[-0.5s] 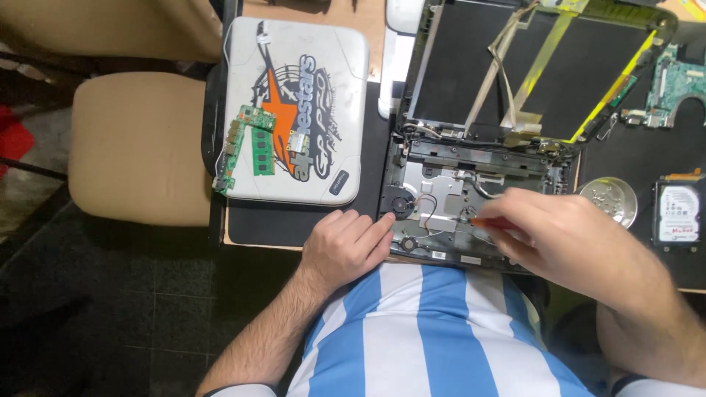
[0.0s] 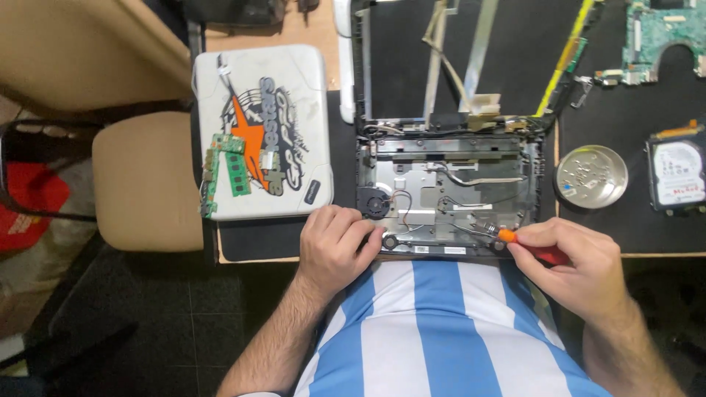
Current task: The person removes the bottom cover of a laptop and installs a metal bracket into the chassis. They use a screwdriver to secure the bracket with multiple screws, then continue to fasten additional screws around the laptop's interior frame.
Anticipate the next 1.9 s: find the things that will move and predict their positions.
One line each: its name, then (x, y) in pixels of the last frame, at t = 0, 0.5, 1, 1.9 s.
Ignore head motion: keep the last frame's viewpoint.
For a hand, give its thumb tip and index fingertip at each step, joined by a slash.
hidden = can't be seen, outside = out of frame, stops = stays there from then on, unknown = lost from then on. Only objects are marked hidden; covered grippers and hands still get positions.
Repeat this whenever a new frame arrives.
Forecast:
red and orange screwdriver: (511, 237) (618, 217) (661, 184) (679, 179)
left hand: (380, 223)/(370, 229) (410, 218)/(406, 219) (412, 224)/(404, 230) (501, 210)/(487, 214)
right hand: (510, 246)/(519, 242) (596, 223)/(607, 205) (640, 190)/(651, 175) outside

